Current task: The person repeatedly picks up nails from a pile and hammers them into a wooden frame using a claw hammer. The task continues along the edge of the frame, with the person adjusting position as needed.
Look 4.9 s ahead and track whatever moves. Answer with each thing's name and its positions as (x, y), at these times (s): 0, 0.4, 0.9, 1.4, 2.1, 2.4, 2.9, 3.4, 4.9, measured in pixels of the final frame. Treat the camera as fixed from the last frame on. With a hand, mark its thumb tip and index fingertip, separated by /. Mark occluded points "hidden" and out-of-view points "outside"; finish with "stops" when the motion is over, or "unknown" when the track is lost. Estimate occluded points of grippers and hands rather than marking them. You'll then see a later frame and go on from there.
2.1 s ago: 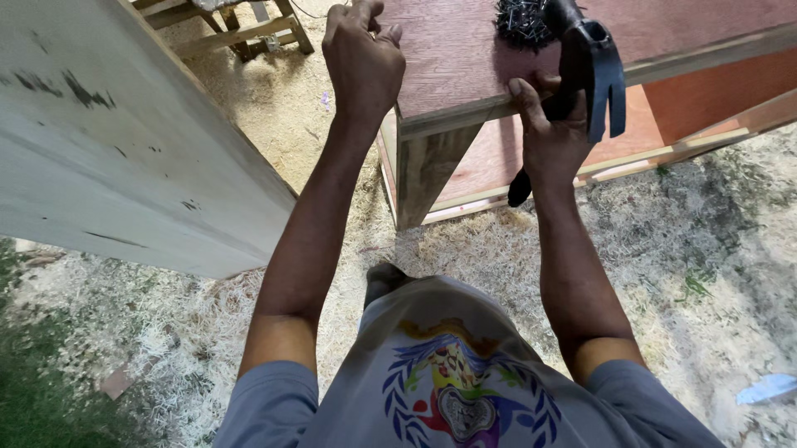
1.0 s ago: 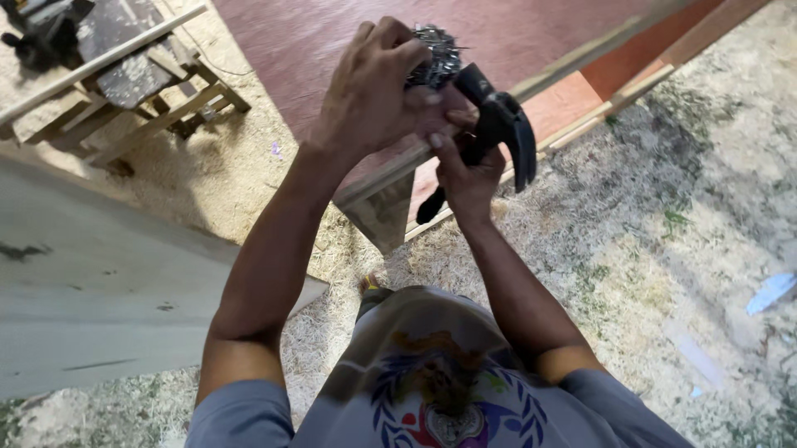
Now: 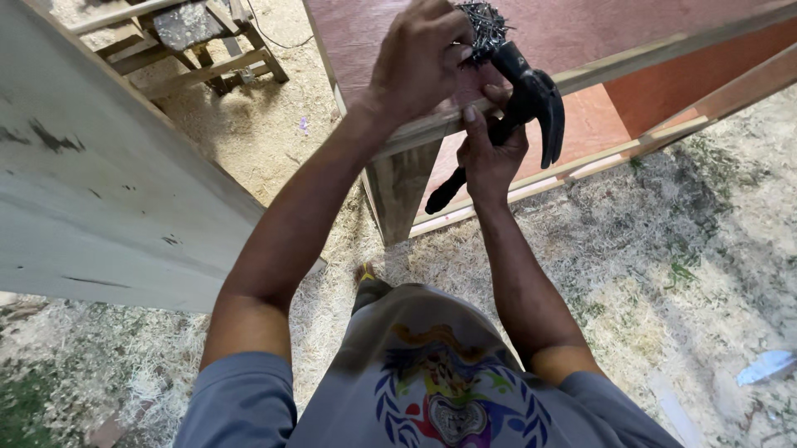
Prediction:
black claw hammer: (502, 128) (498, 134) (471, 177) (456, 180) (450, 195) (443, 194) (457, 187) (451, 182) (475, 181)
small steel nail: hidden hidden hidden (369, 125) (394, 140) (393, 147) (401, 145) (408, 143) (401, 158)
left hand: (462, 42)/(460, 39) (411, 37)/(422, 34) (341, 101)/(343, 87) (382, 122)/(384, 116) (399, 147)/(404, 142) (401, 152)/(403, 147) (405, 151)/(406, 145) (409, 149)/(414, 144) (417, 164)/(416, 138)
right hand: (470, 110)/(487, 90) (461, 121)/(482, 93) (462, 170)/(449, 167) (438, 165)/(430, 167) (449, 183)/(437, 178) (443, 171)/(432, 165) (457, 174)/(442, 175) (434, 150)/(428, 165) (458, 154)/(453, 179)

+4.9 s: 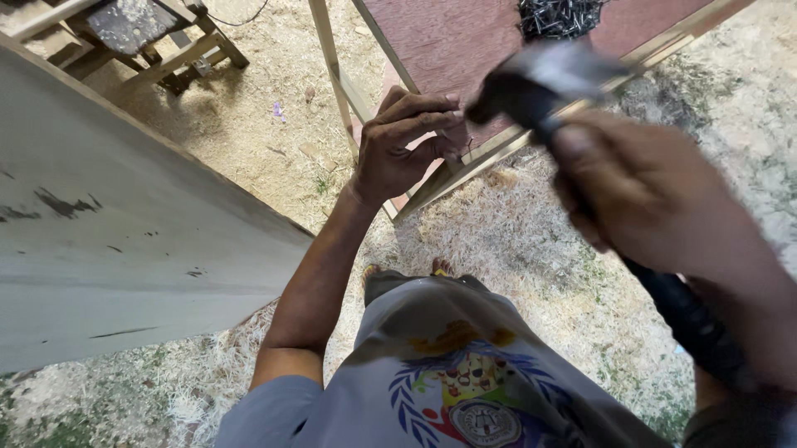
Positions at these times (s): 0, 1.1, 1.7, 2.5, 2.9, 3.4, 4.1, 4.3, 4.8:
black claw hammer: (575, 168) (532, 194) (564, 183) (530, 185) (517, 182) (522, 179) (677, 74) (703, 65) (650, 56)
left hand: (457, 147)/(459, 118) (458, 156)/(437, 119) (457, 156)/(438, 119) (461, 157)/(404, 104) (461, 154)/(406, 103) (461, 155)/(415, 102) outside outside outside
right hand: (555, 139)/(536, 166) (523, 160)/(508, 180) (566, 145)/(535, 168) (531, 158)/(525, 181) (511, 162)/(515, 188) (519, 155)/(504, 183) (697, 59)/(663, 37) (719, 49)/(689, 18) (636, 52)/(616, 15)

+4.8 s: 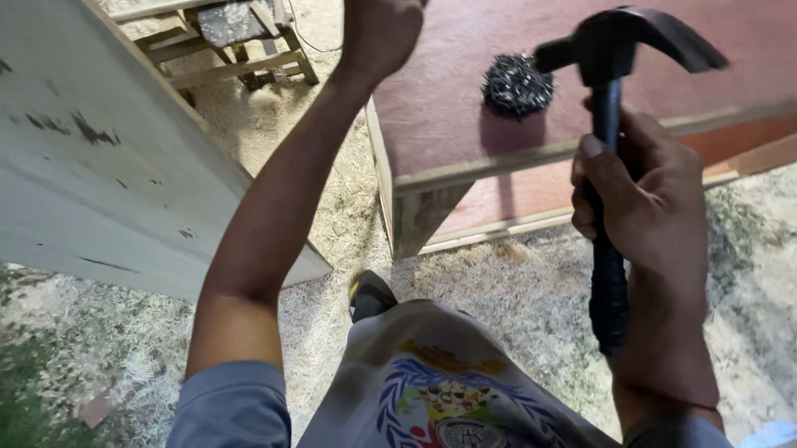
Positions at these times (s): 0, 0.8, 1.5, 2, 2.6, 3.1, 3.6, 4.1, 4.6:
black claw hammer: (605, 149) (438, 2) outside outside outside outside outside outside outside
left hand: (411, 8)/(412, 3) outside outside outside outside outside outside stops
right hand: (590, 141)/(585, 108) outside outside outside outside outside outside outside outside

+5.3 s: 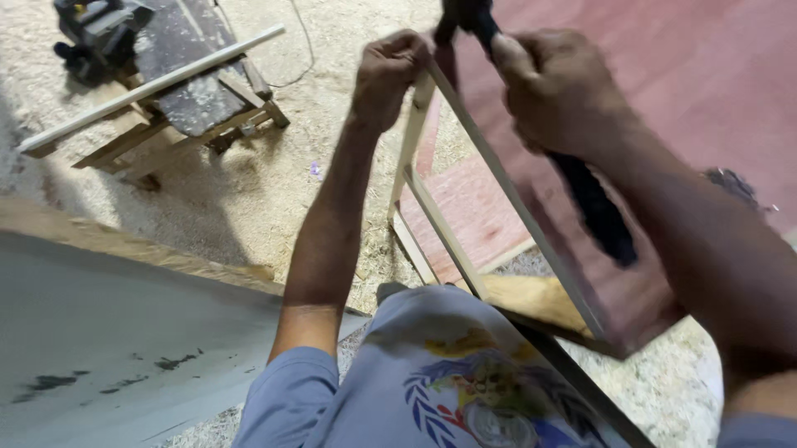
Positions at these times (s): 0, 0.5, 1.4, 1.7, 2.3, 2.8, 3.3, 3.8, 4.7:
black claw hammer: (529, 100) (549, 86) (782, 100) (723, 98) (694, 95) (680, 86) (712, 88) (731, 242) (677, 242)
small steel nail: hidden hidden hidden hidden hidden hidden hidden (503, 212) (528, 211)
left hand: (420, 44)/(428, 51) (423, 49)/(424, 54) (502, 96)/(503, 91) (632, 150)/(632, 140) (682, 173)/(670, 182) (704, 142)/(683, 135) (642, 119)/(667, 115) (474, 202)/(482, 200) (510, 201)/(511, 202)
right hand: (518, 30)/(509, 61) (528, 25)/(526, 68) outside/(725, 31) (720, 44)/(691, 64) (674, 64)/(671, 79) (661, 63)/(657, 74) (725, 50)/(690, 72) (722, 245)/(676, 239) (675, 238)/(643, 234)

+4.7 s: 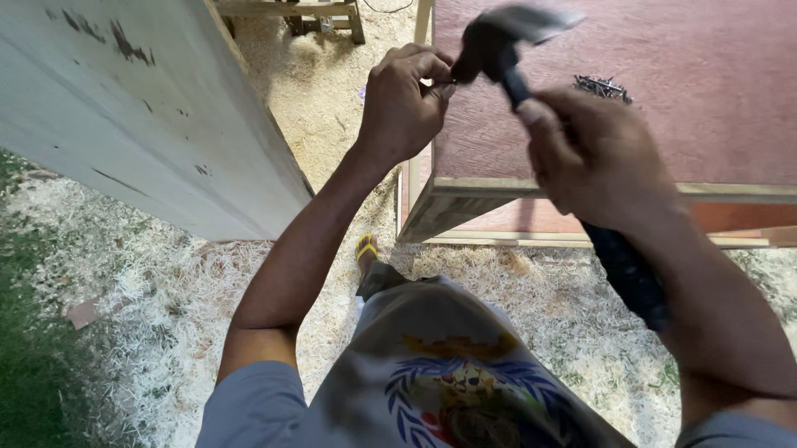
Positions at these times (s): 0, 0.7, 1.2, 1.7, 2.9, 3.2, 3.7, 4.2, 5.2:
black claw hammer: (538, 131) (661, 82) (686, 76) (510, 139) (675, 121) (668, 111) (673, 112) (678, 118) (540, 74)
left hand: (450, 86)/(448, 85) (450, 99)/(438, 76) (465, 128)/(456, 113) (464, 128)/(453, 116) (583, 108)/(578, 111) (581, 70)/(581, 69) (630, 90)/(645, 77) (619, 141)/(635, 109) (448, 12)/(452, 10)
right hand: (531, 114)/(519, 119) (681, 73)/(623, 77) (689, 60)/(623, 59) (512, 117)/(503, 121) (723, 98)/(665, 94) (708, 88)/(657, 83) (718, 87)/(668, 81) (711, 97)/(671, 87) (539, 39)/(521, 67)

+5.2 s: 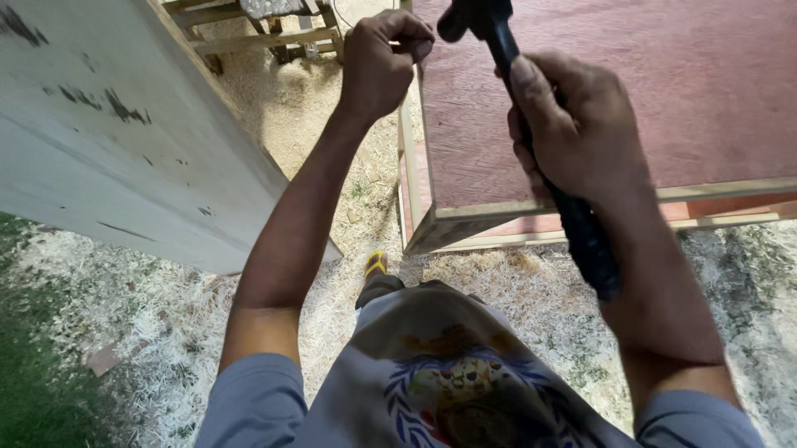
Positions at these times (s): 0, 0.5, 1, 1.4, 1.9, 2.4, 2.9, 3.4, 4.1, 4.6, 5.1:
black claw hammer: (523, 100) (506, 90) (508, 99) (507, 107) (499, 101) (518, 78) (563, 86) (681, 126) (663, 122) stops
small steel nail: (431, 41) (433, 49) (433, 53) (433, 56) (433, 64) (433, 64) hidden hidden hidden hidden hidden
left hand: (426, 40)/(430, 38) (433, 49)/(428, 47) (432, 49)/(430, 44) (431, 54)/(430, 57) (455, 80)/(440, 85) (458, 83)/(443, 86) (448, 65)/(397, 35) (570, 130)/(575, 120) (590, 109)/(590, 97) (558, 92)/(583, 86) (497, 81)/(498, 96)
right hand: (518, 68)/(504, 94) (491, 52)/(482, 69) (490, 64)/(481, 74) (502, 56)/(485, 82) (487, 67)/(480, 89) (502, 46)/(490, 66) (580, 58)/(548, 77) (729, 100)/(672, 96) (709, 88)/(651, 88) stops

